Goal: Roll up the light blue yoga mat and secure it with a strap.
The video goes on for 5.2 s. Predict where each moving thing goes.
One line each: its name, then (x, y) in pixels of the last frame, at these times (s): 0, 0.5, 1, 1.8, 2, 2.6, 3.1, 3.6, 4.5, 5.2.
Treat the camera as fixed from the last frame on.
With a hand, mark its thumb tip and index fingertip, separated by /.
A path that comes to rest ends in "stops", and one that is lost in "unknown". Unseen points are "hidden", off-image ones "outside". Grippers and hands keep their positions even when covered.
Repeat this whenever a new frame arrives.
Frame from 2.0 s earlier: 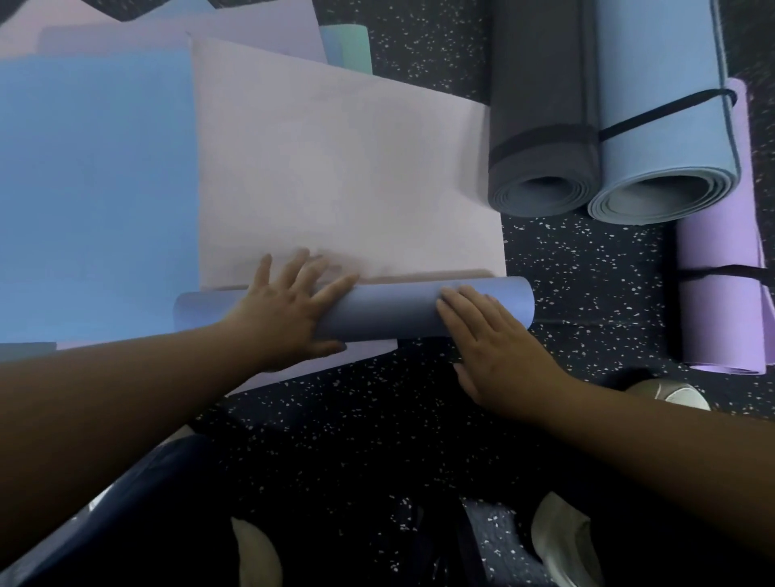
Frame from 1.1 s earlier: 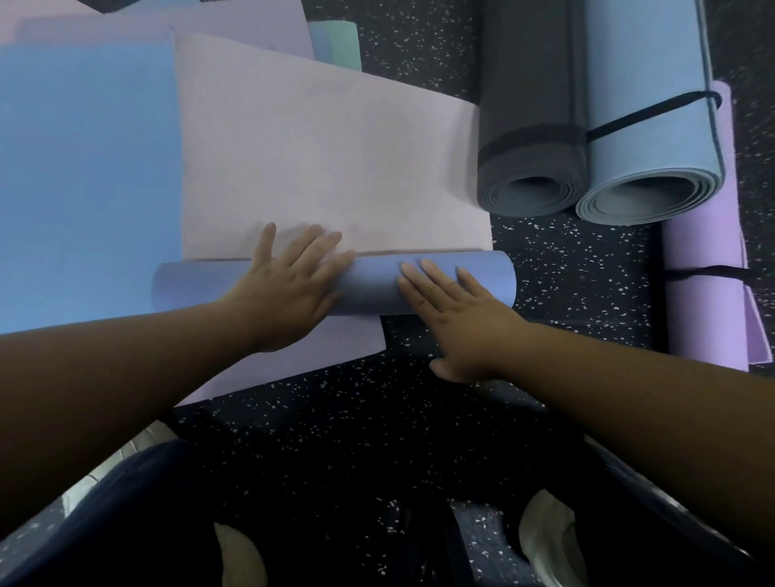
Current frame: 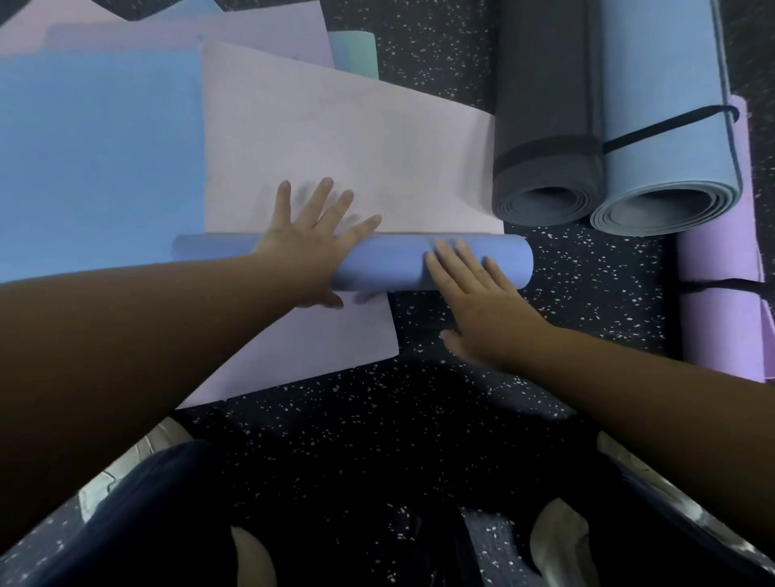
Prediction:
light blue yoga mat with pale pink underside: (369, 252) (368, 249) (385, 239) (368, 211) (373, 217) (370, 334) (365, 324) (372, 282) (368, 264) (370, 286)
left hand: (347, 300)/(372, 206) (354, 294)/(368, 195) (323, 317)/(360, 229) (306, 231)/(364, 174) (306, 250)/(364, 187) (296, 413)/(355, 320) (331, 377)/(358, 289) (315, 362)/(361, 284) (321, 316)/(338, 232) (327, 325)/(347, 248)
right hand: (441, 326)/(430, 247) (440, 341)/(429, 255) (446, 319)/(426, 237) (454, 275)/(451, 203) (467, 282)/(458, 212) (465, 426)/(439, 353) (462, 399)/(432, 315) (453, 329)/(421, 251) (441, 325)/(421, 232) (460, 333)/(430, 261)

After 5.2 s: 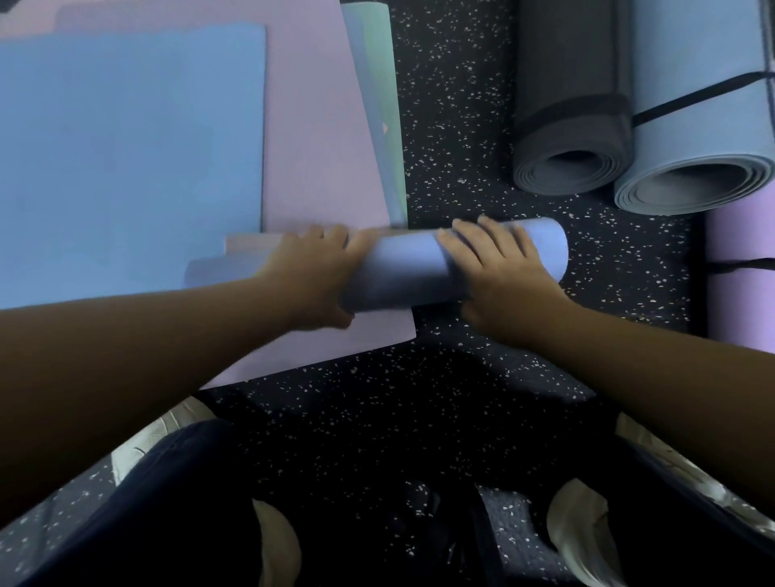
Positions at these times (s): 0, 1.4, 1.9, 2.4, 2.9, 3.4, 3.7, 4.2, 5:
light blue yoga mat with pale pink underside: (387, 269) (389, 272) (385, 243) (385, 241) (384, 242) (385, 241) (383, 239) (383, 279) (373, 275)
left hand: (346, 308)/(365, 230) (366, 309)/(379, 238) (351, 292)/(369, 211) (341, 292)/(372, 204) (336, 293)/(369, 206) (352, 290)/(383, 195) (335, 284)/(377, 203) (331, 324)/(376, 241) (353, 320)/(370, 231)
right hand: (479, 315)/(448, 243) (447, 270)/(445, 216) (471, 266)/(452, 207) (482, 301)/(450, 225) (482, 297)/(452, 224) (481, 294)/(452, 222) (479, 300)/(456, 231) (443, 309)/(432, 251) (405, 320)/(397, 233)

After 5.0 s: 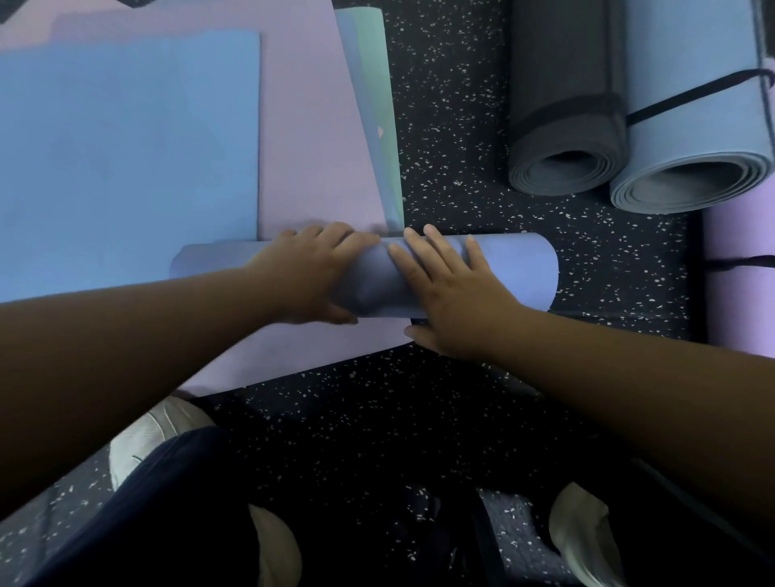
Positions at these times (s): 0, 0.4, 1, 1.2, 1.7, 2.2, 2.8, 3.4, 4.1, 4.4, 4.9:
light blue yoga mat with pale pink underside: (369, 278) (367, 275) (365, 258) (369, 246) (372, 236) (372, 239) (371, 239) (371, 244) (372, 233) (396, 221) (334, 205)
black elastic strap: (430, 526) (430, 526) (430, 526) (430, 526) (430, 526) (436, 518) (442, 509) (433, 474) (480, 342) (537, 290) (573, 304)
left hand: (350, 324)/(366, 235) (356, 313)/(343, 219) (280, 286)/(302, 234) (287, 281)/(294, 208) (288, 272)/(286, 193) (291, 275)/(288, 195) (291, 276)/(287, 194) (292, 278)/(316, 203) (342, 291)/(338, 208) (351, 269)/(373, 203) (411, 246)/(432, 174)
right hand: (402, 323)/(392, 236) (425, 329)/(414, 259) (427, 282)/(422, 206) (455, 268)/(438, 224) (467, 460)/(452, 457) (497, 519)/(454, 494) (474, 487)/(468, 478) (460, 442)/(446, 428) (487, 356)/(469, 352) (530, 325)/(516, 277) (558, 332)/(539, 267)

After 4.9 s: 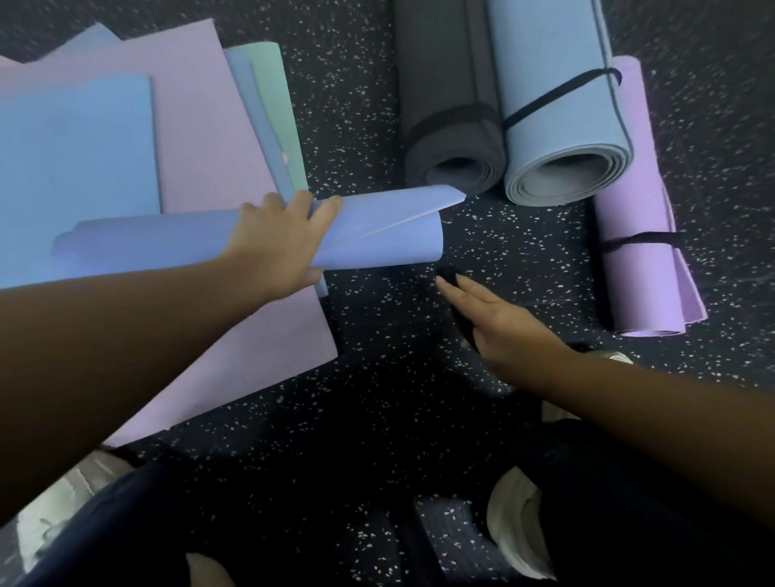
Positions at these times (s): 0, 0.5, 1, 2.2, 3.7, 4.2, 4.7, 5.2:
light blue yoga mat with pale pink underside: (230, 236) (222, 49) hidden hidden hidden hidden hidden hidden
black elastic strap: (458, 303) (689, 82) hidden hidden hidden hidden hidden hidden
left hand: (318, 266)/(326, 194) (245, 162)/outside unknown
right hand: (464, 330)/(432, 271) (589, 170)/outside unknown

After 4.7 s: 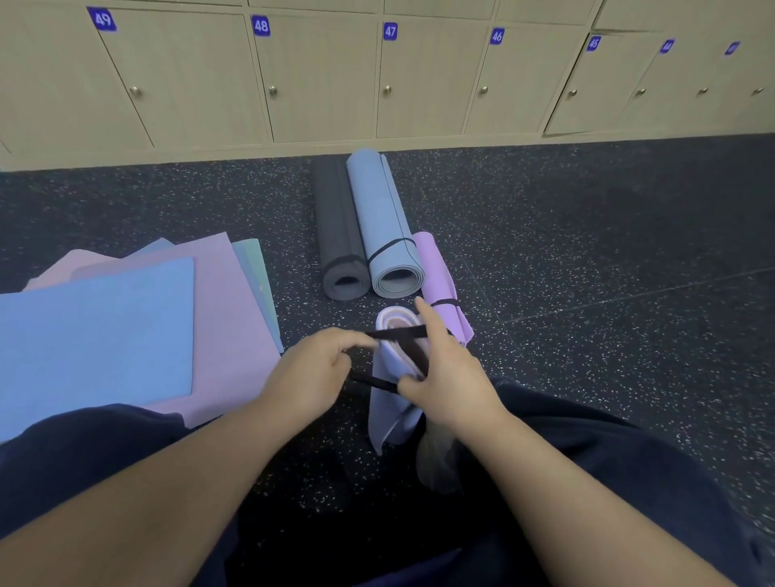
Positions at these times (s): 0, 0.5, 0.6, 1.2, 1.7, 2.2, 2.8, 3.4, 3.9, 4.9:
light blue yoga mat with pale pink underside: (395, 373) (383, 387) (389, 382) (391, 354) (405, 386) (395, 374) (395, 371) (377, 360) (393, 346) (379, 329)
black elastic strap: (390, 335) (377, 382) (384, 381) (388, 368) (402, 372) (405, 369) (409, 361) (387, 353) (400, 335) (389, 294)
left hand: (338, 355)/(385, 342) (360, 381)/(363, 360) (366, 398)/(371, 364) (421, 439)/(432, 393) (388, 372)/(402, 338) (388, 371)/(387, 360) (387, 371)/(382, 354) (379, 341)/(382, 325) (381, 327)/(399, 317) (367, 297)/(389, 269)
right hand: (405, 376)/(417, 294) (404, 378)/(405, 310) (415, 366)/(419, 308) (413, 347)/(423, 318) (382, 350)/(410, 312) (411, 334)/(418, 328) (429, 326)/(426, 325) (392, 360)/(388, 352) (409, 347)/(412, 328) (389, 318)/(376, 268)

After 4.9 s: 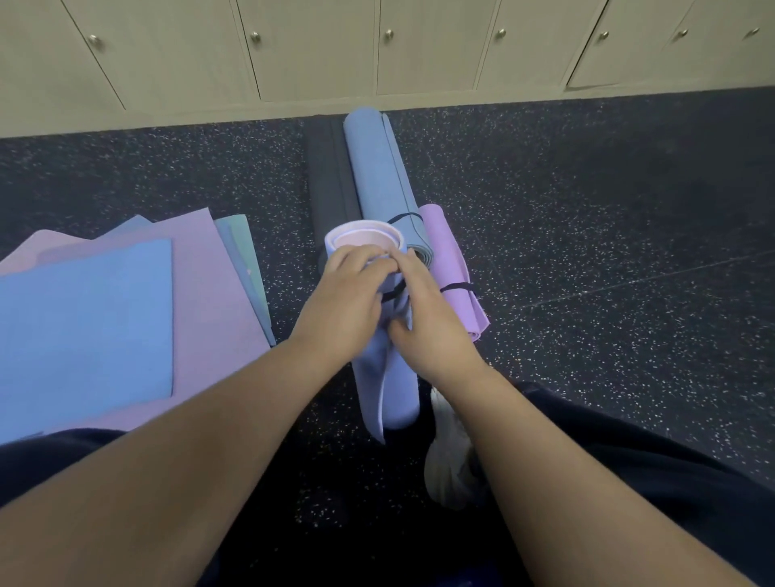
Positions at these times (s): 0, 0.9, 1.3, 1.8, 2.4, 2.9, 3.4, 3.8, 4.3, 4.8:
light blue yoga mat with pale pink underside: (381, 336) (386, 340) (388, 341) (416, 366) (363, 314) (335, 360) (242, 399) (276, 390) (303, 357) (254, 335)
black elastic strap: (394, 293) (394, 343) (393, 336) (414, 355) (346, 313) (312, 343) (214, 359) (264, 471) (330, 326) (281, 311)
left hand: (366, 296)/(393, 260) (371, 305)/(387, 294) (370, 307)/(383, 293) (370, 340)/(381, 311) (332, 285)/(339, 273) (311, 357)/(294, 355) (196, 391)/(172, 398) (262, 396)/(279, 345) (224, 379)/(254, 321) (240, 346)/(243, 340)
right hand: (394, 324)/(377, 259) (400, 349)/(394, 339) (411, 324)/(408, 300) (423, 335)/(437, 323) (363, 328)/(394, 309) (322, 425)/(340, 375) (263, 469)/(315, 436) (280, 462)/(284, 431) (293, 395)/(357, 324) (360, 385)/(315, 309)

